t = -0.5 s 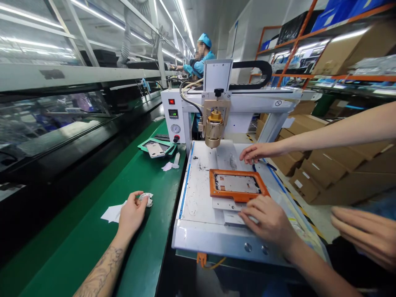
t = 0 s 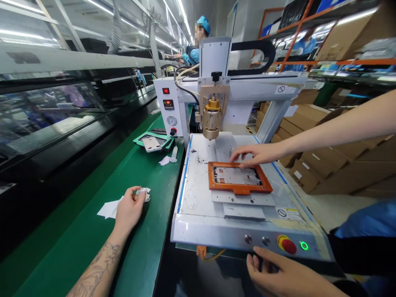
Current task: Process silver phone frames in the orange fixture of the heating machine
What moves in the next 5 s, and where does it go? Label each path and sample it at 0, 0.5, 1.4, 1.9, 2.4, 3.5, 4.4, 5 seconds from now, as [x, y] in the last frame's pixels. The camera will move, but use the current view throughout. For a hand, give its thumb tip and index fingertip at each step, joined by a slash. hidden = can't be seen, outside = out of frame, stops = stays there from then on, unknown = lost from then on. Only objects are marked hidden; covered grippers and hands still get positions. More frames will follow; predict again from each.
right hand: [275, 249]/[255, 262] [259, 242]/[254, 248] [264, 268]/[249, 248] unknown

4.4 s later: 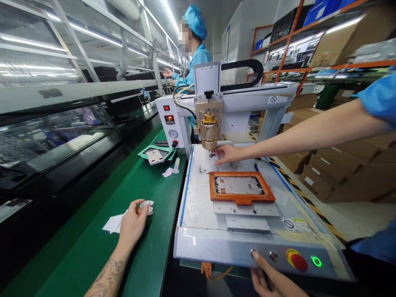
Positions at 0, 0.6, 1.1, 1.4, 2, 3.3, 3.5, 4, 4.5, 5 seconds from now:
right hand: [268, 293]/[260, 269] [267, 289]/[258, 269] [269, 285]/[258, 270] [272, 287]/[262, 268] [277, 293]/[263, 270] [275, 294]/[261, 270] [274, 292]/[260, 270] [270, 289]/[260, 271] [271, 286]/[260, 269] [270, 284]/[259, 270]

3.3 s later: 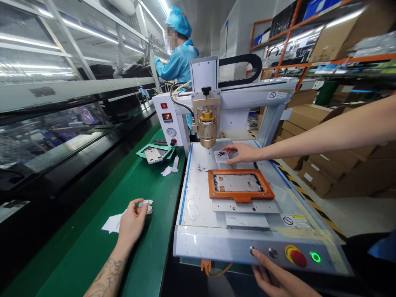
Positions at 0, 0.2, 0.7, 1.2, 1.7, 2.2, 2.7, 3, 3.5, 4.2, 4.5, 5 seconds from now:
right hand: [274, 290]/[261, 267] [273, 287]/[260, 266] [270, 285]/[259, 267] [271, 282]/[259, 266] [270, 280]/[259, 266] [270, 283]/[258, 266] [270, 285]/[257, 267] [270, 285]/[259, 268] [270, 284]/[258, 267] [270, 286]/[258, 267] [271, 286]/[259, 268] [276, 291]/[258, 267]

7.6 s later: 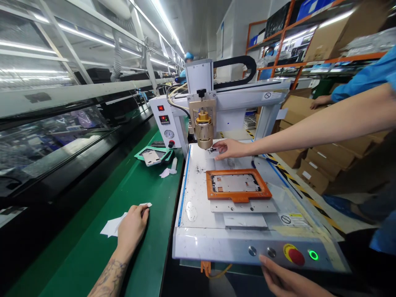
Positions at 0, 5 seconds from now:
left hand: [147, 208]/[147, 207] [173, 261]/[173, 268]

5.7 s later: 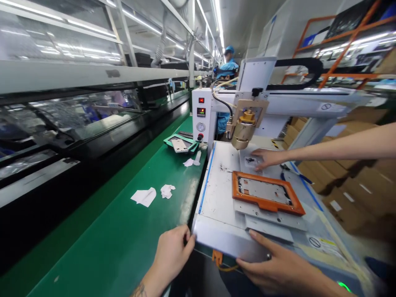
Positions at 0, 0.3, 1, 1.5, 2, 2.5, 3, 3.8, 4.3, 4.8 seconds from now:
right hand: [254, 261]/[241, 265] [260, 263]/[241, 268] [297, 293]/[275, 274] [276, 286]/[270, 273] [265, 277]/[273, 273] [278, 293]/[274, 274] [266, 279]/[273, 273] [264, 277]/[274, 272] outside/[272, 285] [264, 280]/[272, 274]

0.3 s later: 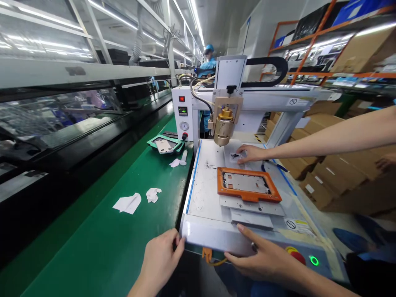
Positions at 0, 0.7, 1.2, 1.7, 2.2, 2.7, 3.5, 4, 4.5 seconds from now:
right hand: [245, 251]/[229, 258] [276, 272]/[258, 259] [261, 268]/[256, 258] [251, 262]/[258, 257] [263, 274]/[259, 258] [252, 264]/[258, 258] [251, 262]/[259, 256] [257, 284]/[257, 268] [250, 266]/[257, 258]

